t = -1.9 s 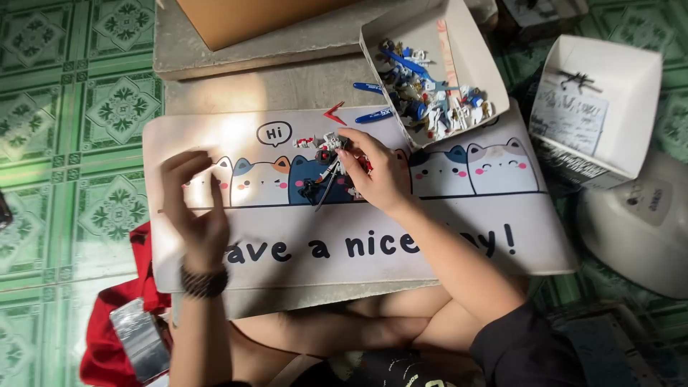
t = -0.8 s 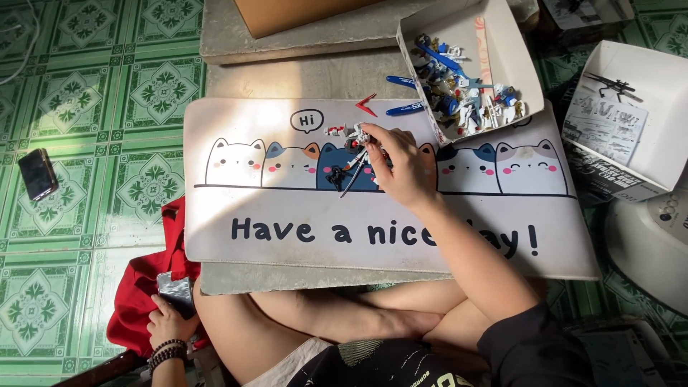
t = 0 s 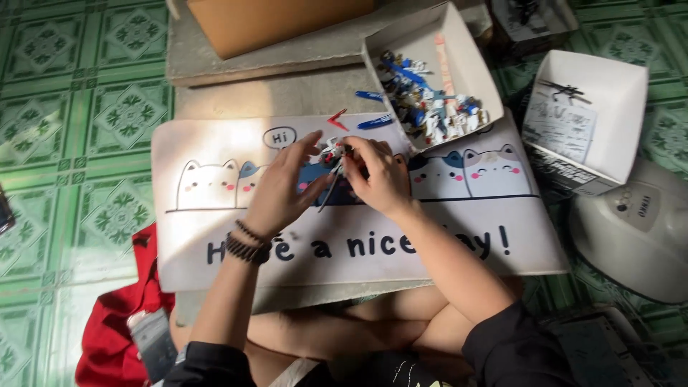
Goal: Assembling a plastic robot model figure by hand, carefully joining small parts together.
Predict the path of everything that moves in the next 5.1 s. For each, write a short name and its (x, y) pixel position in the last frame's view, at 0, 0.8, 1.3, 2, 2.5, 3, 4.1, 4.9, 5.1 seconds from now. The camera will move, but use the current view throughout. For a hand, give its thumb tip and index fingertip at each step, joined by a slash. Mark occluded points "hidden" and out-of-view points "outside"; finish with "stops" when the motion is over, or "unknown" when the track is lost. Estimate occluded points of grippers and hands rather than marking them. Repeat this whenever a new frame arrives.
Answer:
small white and red robot part: hidden (359, 195) (359, 195) (353, 192) (350, 190) (355, 182) (358, 182) (366, 143) (316, 116)
left hand: (332, 177)/(318, 129) (296, 139)/(296, 141) (295, 143)/(302, 148) (300, 146)/(305, 155) (302, 149)/(298, 149) (142, 303)/(118, 295) (152, 215)/(157, 202) (357, 145)/(366, 134) (310, 121)/(314, 108)
right hand: (344, 158)/(344, 141) (363, 142)/(357, 143) (369, 138)/(364, 141) (362, 194)/(365, 191) (362, 196)/(361, 188) (367, 184)/(366, 177) (364, 188)/(362, 179) (394, 133)/(391, 137) (377, 152)/(377, 145)

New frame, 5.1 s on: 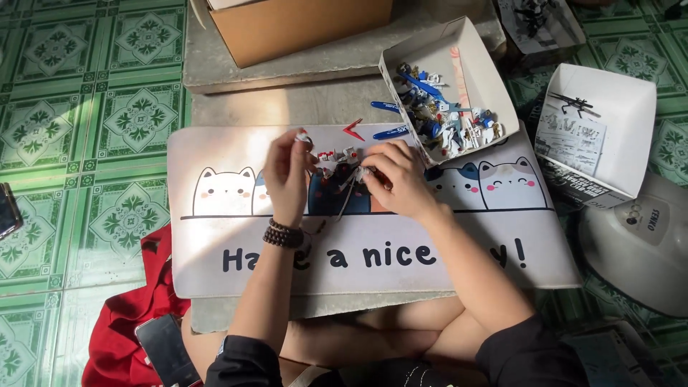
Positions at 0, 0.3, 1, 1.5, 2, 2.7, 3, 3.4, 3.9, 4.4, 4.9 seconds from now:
small white and red robot part: (304, 139) (284, 134) (291, 137) (305, 142) (347, 167) (350, 171) (352, 174) (351, 175) (353, 175) (350, 158) (343, 161)
red and white robot armor piece: hidden hidden (375, 171) (373, 164) (365, 168) (362, 170) (362, 172) (362, 175) (362, 175) (363, 164) (351, 166)
left hand: (298, 143)/(302, 130) (282, 137)/(285, 133) (282, 137)/(292, 133) (294, 140)/(306, 139) (350, 167)/(352, 160) (352, 172)/(350, 165) (353, 174)/(351, 170) (355, 176)/(351, 173) (354, 175)/(352, 173) (355, 170)/(349, 149) (344, 162)/(354, 156)
right hand: (364, 173)/(364, 167) (357, 185)/(348, 165) (375, 182)/(371, 167) (369, 167)/(365, 161) (358, 179)/(359, 163) (361, 171)/(356, 164) (362, 173)/(358, 169) (361, 177)/(360, 172) (362, 178)/(361, 172) (360, 170)/(360, 162) (350, 179)/(352, 163)

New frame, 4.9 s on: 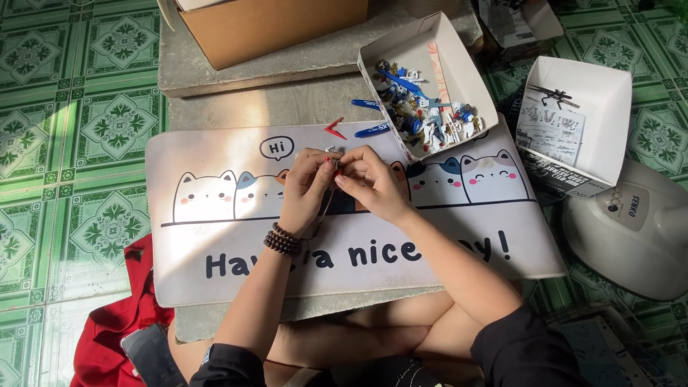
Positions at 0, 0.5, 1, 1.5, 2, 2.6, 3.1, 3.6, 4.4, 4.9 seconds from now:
small white and red robot part: (331, 161) (324, 159) (306, 160) (301, 159) (307, 152) hidden hidden hidden hidden hidden
red and white robot armor piece: (340, 167) (337, 164) (362, 144) (355, 145) (358, 148) (363, 161) (365, 162) hidden hidden hidden
left hand: (332, 163)/(342, 156) (314, 156)/(324, 144) (311, 171)/(311, 165) (297, 149)/(296, 151) (297, 151)/(308, 153) (315, 166)/(320, 162) (328, 177)/(326, 159) (341, 172)/(339, 159) (330, 169)/(332, 153) (347, 364)/(322, 326)
right hand: (339, 179)/(341, 163) (337, 178)/(335, 153) (358, 154)/(354, 135) (350, 154)/(348, 156) (357, 153)/(346, 142) (358, 164)/(355, 157) (355, 165)/(357, 157) (344, 172)/(338, 152) (342, 171)/(343, 150) (341, 176)/(344, 155)

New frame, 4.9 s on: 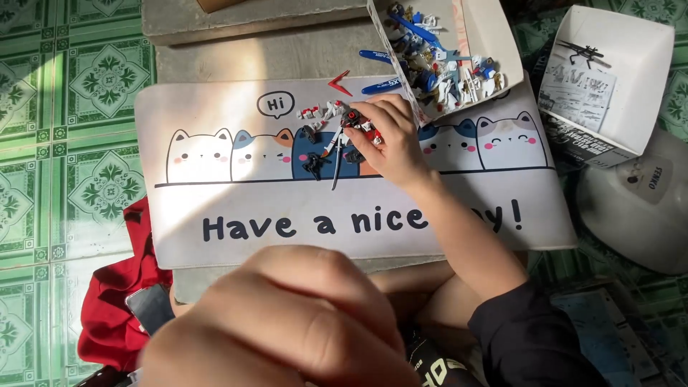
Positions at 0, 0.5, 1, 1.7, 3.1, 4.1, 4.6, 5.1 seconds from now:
black and red robot torso: (351, 117) (352, 115) (352, 109) (357, 115) (367, 113) (371, 94) (361, 100) (363, 105)
white robot waist armor: (337, 109) (337, 109) (337, 109) (337, 109) (341, 120) (332, 107) (348, 118) (350, 122)
left hand: (348, 368)/(318, 327) (434, 358)/(385, 357) (399, 383)/(377, 367) (322, 120)/(316, 96) (341, 130)/(339, 111) (336, 114)/(329, 97) (350, 127)/(345, 112) (353, 130)/(349, 114)
right hand: (347, 130)/(351, 105) (347, 128)/(352, 105) (348, 121)/(352, 98) (349, 124)/(357, 106) (360, 119)/(358, 99) (385, 94)/(374, 75) (375, 102)/(366, 87) (376, 103)/(366, 90)

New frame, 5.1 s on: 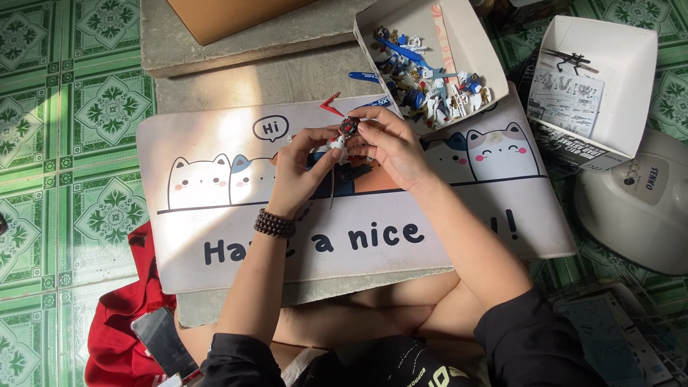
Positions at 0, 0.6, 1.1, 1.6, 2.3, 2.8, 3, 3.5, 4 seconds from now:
black and red robot torso: (349, 127) (346, 129) (347, 125) (342, 135) (346, 126) (341, 132) (341, 135) stops
white robot waist armor: (338, 144) (332, 139) (327, 137) (322, 135) (337, 142) (337, 143) (336, 145) (326, 144) (326, 137)
left hand: (341, 151)/(336, 136) (336, 148)/(321, 122) (337, 146)/(321, 122) (332, 141)/(319, 123) (343, 150)/(334, 131) (343, 150)/(330, 133) (342, 150)/(330, 137) (336, 144)/(330, 128) (327, 145)/(329, 117)
right hand: (361, 125)/(351, 114) (356, 135)/(355, 119) (357, 130)/(354, 115) (347, 142)/(343, 123) (356, 133)/(354, 121) (349, 140)/(340, 120) (345, 146)/(337, 124) (344, 142)/(340, 125) (343, 148)/(339, 127)

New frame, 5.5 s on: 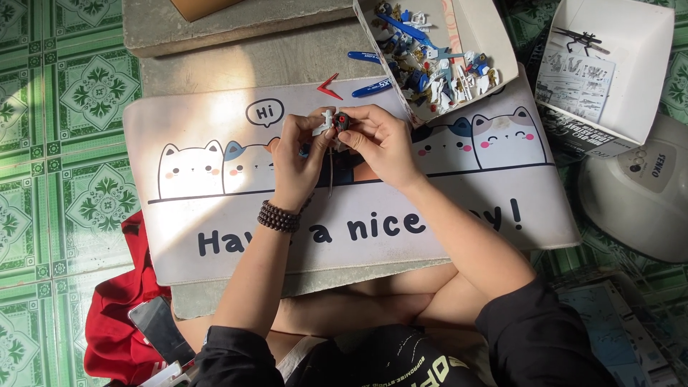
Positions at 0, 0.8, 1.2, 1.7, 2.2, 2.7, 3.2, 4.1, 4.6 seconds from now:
black and red robot torso: (341, 121) (341, 126) (350, 113) (347, 107) (344, 109) (333, 115) stops
white robot waist armor: (325, 123) (329, 126) (338, 124) (339, 121) (343, 126) (334, 132) (335, 132) (339, 135) (334, 129)
left hand: (332, 130)/(321, 124) (330, 133)/(323, 127) (329, 131)/(333, 121) (341, 137)/(338, 128) (335, 136)/(317, 103) (332, 132)/(324, 103) (333, 134)/(322, 105) (334, 134)/(320, 129) (338, 133)/(327, 110)
right hand: (339, 132)/(339, 113) (338, 135)/(338, 116) (352, 114)/(347, 98) (346, 124)/(346, 96) (344, 133)/(341, 98) (344, 134)/(336, 104) (346, 132)/(336, 105) (345, 132)/(337, 111) (339, 139)/(334, 105)

